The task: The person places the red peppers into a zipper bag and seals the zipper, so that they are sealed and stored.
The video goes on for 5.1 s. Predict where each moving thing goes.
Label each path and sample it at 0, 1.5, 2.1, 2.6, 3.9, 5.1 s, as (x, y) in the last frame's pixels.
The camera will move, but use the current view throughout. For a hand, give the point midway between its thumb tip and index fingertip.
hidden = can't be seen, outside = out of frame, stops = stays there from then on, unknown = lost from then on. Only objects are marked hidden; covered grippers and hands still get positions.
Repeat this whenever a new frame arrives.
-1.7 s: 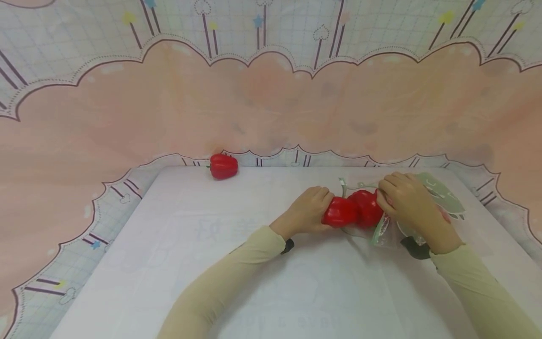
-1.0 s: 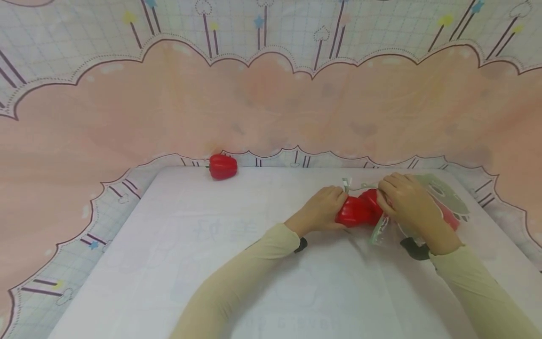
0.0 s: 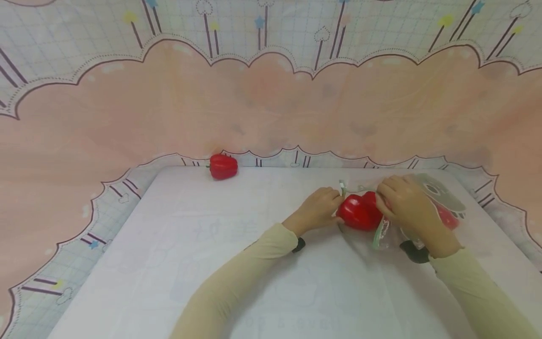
left hand: (338, 211) (332, 211) (307, 195) (275, 176) (218, 162) (218, 163)

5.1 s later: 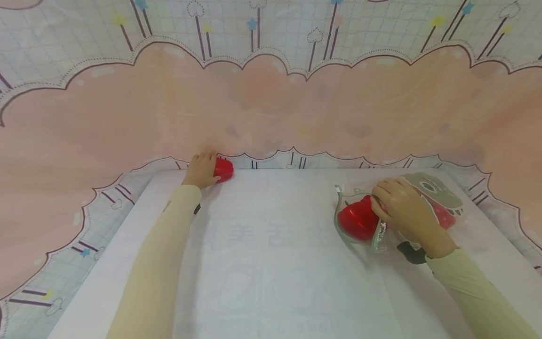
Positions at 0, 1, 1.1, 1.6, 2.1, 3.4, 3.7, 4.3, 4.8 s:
red bell pepper: (220, 169) (221, 171) (221, 171) (221, 170) (237, 173) (313, 223) (328, 229) (347, 229) (353, 221)
red bell pepper: (357, 220) (357, 220) (357, 220) (357, 220) (357, 220) (357, 220) (357, 220) (365, 216) (368, 216)
left hand: (212, 166) (212, 168) (212, 169) (213, 170) (230, 175) (304, 221) (319, 228) (338, 227) (343, 219)

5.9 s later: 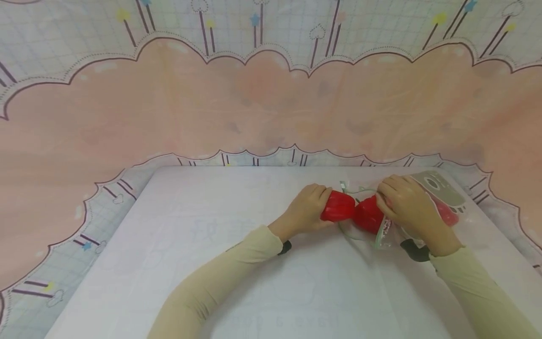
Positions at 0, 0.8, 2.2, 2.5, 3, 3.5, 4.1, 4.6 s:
red bell pepper: (337, 206) (352, 211) (356, 208) (359, 217) (360, 216) stops
red bell pepper: (370, 215) (381, 220) (382, 223) (390, 227) (392, 229) (396, 234) hidden hidden
left hand: (328, 205) (343, 211) (344, 208) (348, 215) (343, 212) (337, 209) (332, 203) (325, 184)
right hand: (371, 197) (371, 197) (373, 198) (373, 197) (372, 199) (368, 204) (362, 207) (355, 219)

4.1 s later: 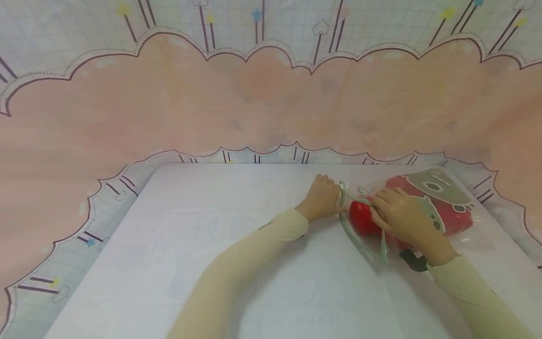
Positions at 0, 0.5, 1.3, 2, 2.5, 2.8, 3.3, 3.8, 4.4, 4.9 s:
clear zipper bag with green cartoon print: (408, 214) (407, 215) (407, 215) (406, 219) (403, 220) (400, 218) (397, 219) (394, 217) stops
red bell pepper: (366, 218) (366, 215) (367, 217) (366, 225) (366, 229) (366, 230) (365, 232) (364, 229) stops
red bell pepper: (401, 191) (400, 192) (396, 193) (389, 191) hidden hidden hidden (380, 193) stops
red bell pepper: (456, 218) (454, 219) (452, 218) (447, 214) (440, 212) (434, 210) (430, 209) stops
left hand: (334, 201) (327, 182) (328, 187) (328, 187) (334, 188) (336, 187) (336, 188) (328, 183) (329, 187) (326, 183)
right hand: (364, 206) (356, 219) (347, 235) (354, 207) (346, 202) (343, 197) (345, 198) (344, 206) (340, 203) (336, 211)

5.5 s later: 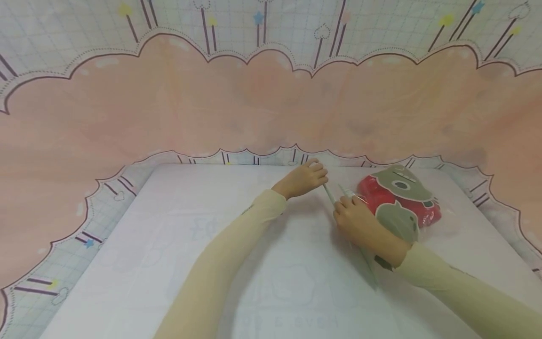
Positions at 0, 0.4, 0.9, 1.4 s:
clear zipper bag with green cartoon print: (387, 214) (379, 208) (369, 202) (355, 197)
red bell pepper: (355, 214) (351, 206) (342, 198) (326, 193)
red bell pepper: (373, 192) (372, 188) (366, 185) (356, 180)
red bell pepper: (425, 212) (419, 210) (409, 208) (391, 205)
left hand: (317, 178) (305, 173) (298, 166) (288, 162)
right hand: (332, 218) (332, 222) (332, 225) (318, 228)

